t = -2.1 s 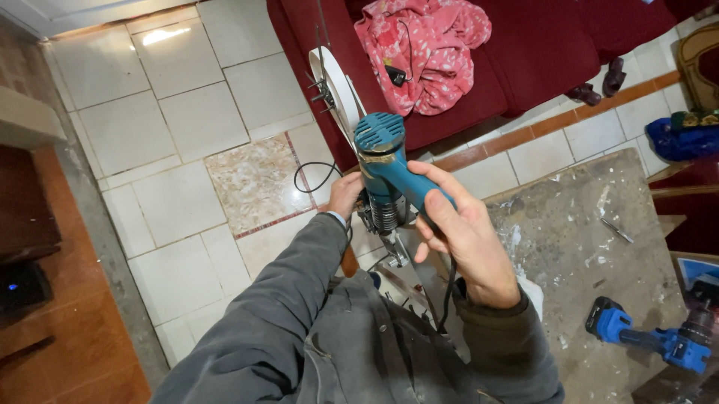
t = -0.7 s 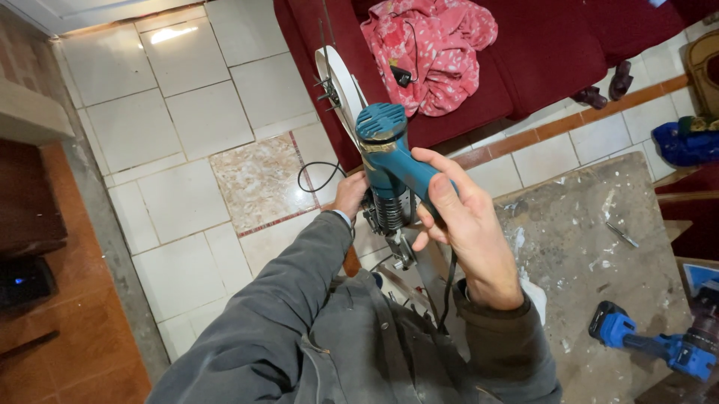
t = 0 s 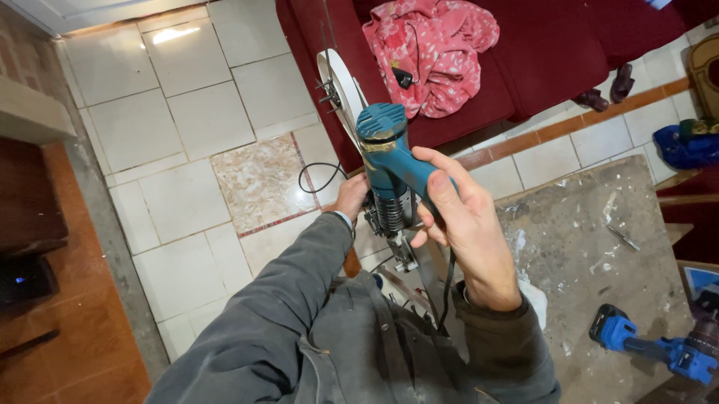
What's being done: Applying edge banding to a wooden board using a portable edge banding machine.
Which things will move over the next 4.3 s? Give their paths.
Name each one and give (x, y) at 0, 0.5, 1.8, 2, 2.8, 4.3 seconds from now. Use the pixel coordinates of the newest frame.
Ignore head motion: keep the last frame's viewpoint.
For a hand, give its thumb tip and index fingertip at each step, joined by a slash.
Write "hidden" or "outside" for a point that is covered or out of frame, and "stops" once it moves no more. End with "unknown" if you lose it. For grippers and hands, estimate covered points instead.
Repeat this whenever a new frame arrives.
left hand: (373, 177)/(380, 176) (374, 176)/(382, 174) (381, 174)/(387, 169) (381, 175)/(387, 168) (377, 177)/(382, 174) (362, 170)/(363, 161)
right hand: (436, 172)/(413, 156) (438, 174)/(415, 157) (459, 190)/(434, 167) (456, 191)/(432, 167) (427, 240)/(431, 170) (406, 178)/(427, 179)

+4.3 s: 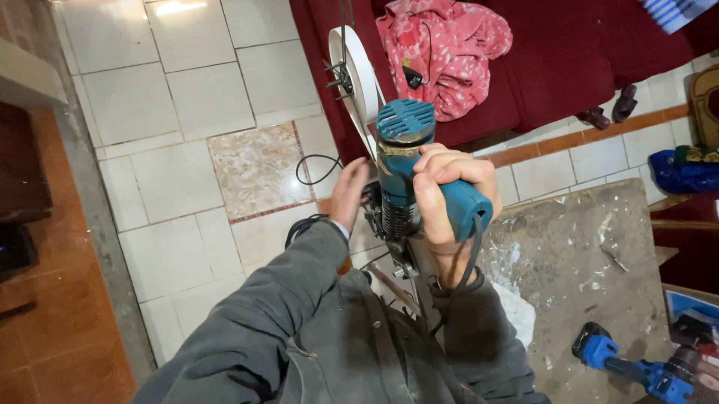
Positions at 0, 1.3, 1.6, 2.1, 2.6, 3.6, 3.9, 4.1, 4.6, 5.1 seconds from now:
portable edge banding machine with teal heat gun and white tape roll: (399, 183) (403, 185) (402, 183) (401, 181) (405, 179) (423, 183) (416, 175) stops
left hand: (364, 171)/(365, 162) (395, 226)/(403, 228) (392, 228)/(400, 230) (390, 226)/(396, 227) (392, 225)/(400, 226) (366, 155)/(372, 159) (394, 161)/(396, 169) stops
right hand: (422, 176)/(442, 178) (427, 182)/(452, 180) (427, 179)/(452, 177) (435, 179)/(459, 179) (442, 178)/(470, 178) (463, 184)/(494, 183) (463, 179)/(492, 179) (456, 179)/(488, 181) (453, 181)/(491, 175) (456, 182)/(498, 176)

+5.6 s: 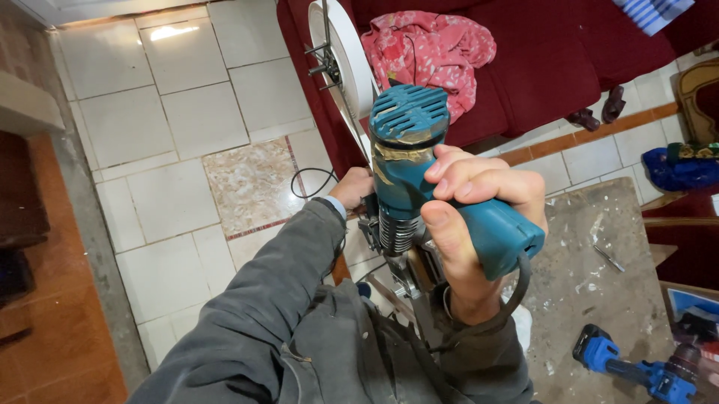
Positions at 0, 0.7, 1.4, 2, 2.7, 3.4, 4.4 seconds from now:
portable edge banding machine with teal heat gun and white tape roll: (400, 192) (399, 191) (389, 184) (392, 185) (401, 188) (413, 180) (418, 179)
left hand: (384, 181)/(383, 189) (378, 180)/(379, 185) (381, 172)/(385, 173) (377, 170)/(379, 170) (377, 163)/(377, 159) (387, 140)/(381, 148) (386, 124)/(383, 122)
right hand: (426, 207)/(468, 190) (432, 205)/(477, 195) (420, 209)/(474, 197) (442, 214)/(496, 208) (468, 237)/(530, 238) (495, 240)/(553, 245) (509, 287)/(574, 286)

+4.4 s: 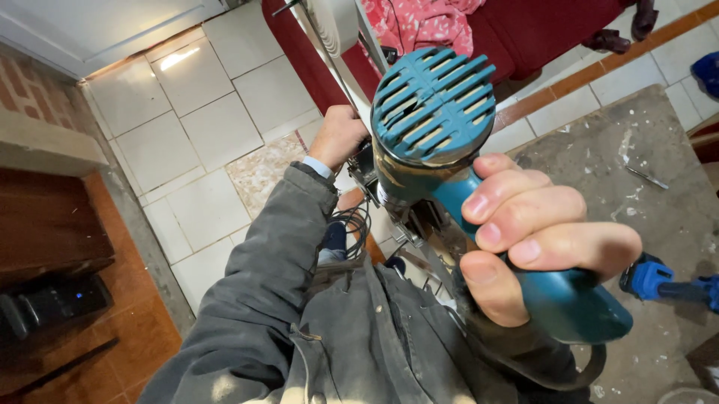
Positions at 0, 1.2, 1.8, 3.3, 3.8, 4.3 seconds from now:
portable edge banding machine with teal heat gun and white tape roll: (404, 168) (413, 190) (412, 194) (369, 219) (405, 199) (408, 178)
left hand: (380, 122)/(380, 121) (379, 125)/(384, 124) (388, 122)/(385, 122) (339, 132)/(334, 129) (358, 123)/(351, 126) (367, 103)/(364, 96)
right hand: (468, 259)/(540, 248) (502, 330)/(559, 297) (511, 345)/(555, 303) (505, 335)/(451, 302) (582, 367)/(502, 287) (525, 296)/(506, 245)

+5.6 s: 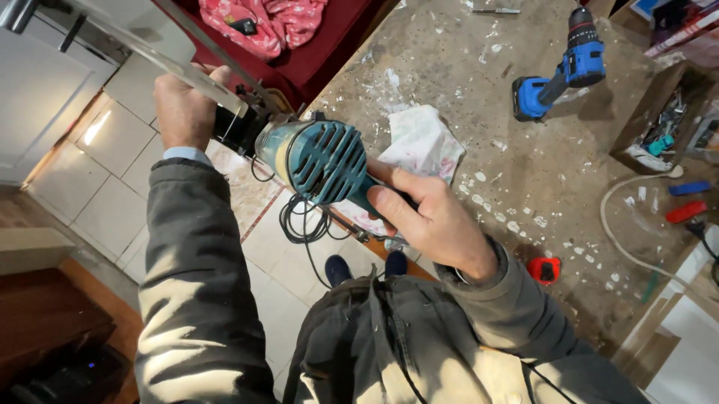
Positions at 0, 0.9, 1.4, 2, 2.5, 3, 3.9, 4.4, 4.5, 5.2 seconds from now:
portable edge banding machine with teal heat gun and white tape roll: (279, 146) (293, 135) (293, 138) (290, 141) (282, 152) (282, 153) (341, 155) (332, 160) (330, 163) (318, 166)
left hand: (223, 71)/(218, 74) (241, 53)/(227, 57) (234, 55)/(223, 54) (234, 60)/(225, 61) (234, 185)/(228, 177) (389, 271)/(392, 237) (260, 79)/(252, 82) (273, 83)/(256, 92) (270, 84)/(256, 91) (253, 91)/(243, 92)
right hand: (374, 196)/(358, 161) (396, 187)/(377, 173) (390, 195)/(370, 169) (391, 194)/(373, 178) (388, 205)/(367, 189) (386, 202)/(366, 185) (455, 205)/(435, 211) (441, 213)/(424, 214) (437, 215)/(420, 213) (423, 219)/(403, 212)

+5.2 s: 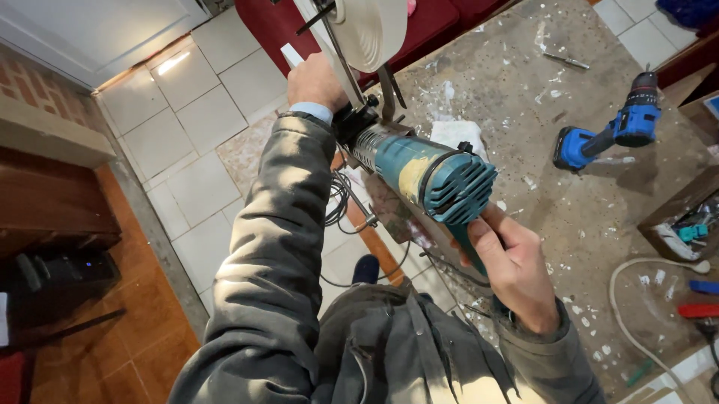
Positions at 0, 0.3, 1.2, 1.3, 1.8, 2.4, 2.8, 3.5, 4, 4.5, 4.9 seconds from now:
right hand: (476, 222)/(457, 213) (475, 221)/(455, 209) (476, 216)/(456, 202) (477, 218)/(456, 205) (476, 216)/(456, 206) (479, 217)/(458, 205) (478, 216)/(459, 208) (475, 225)/(456, 221) (486, 229)/(466, 225) (485, 227)/(467, 220) (480, 234)/(460, 227)

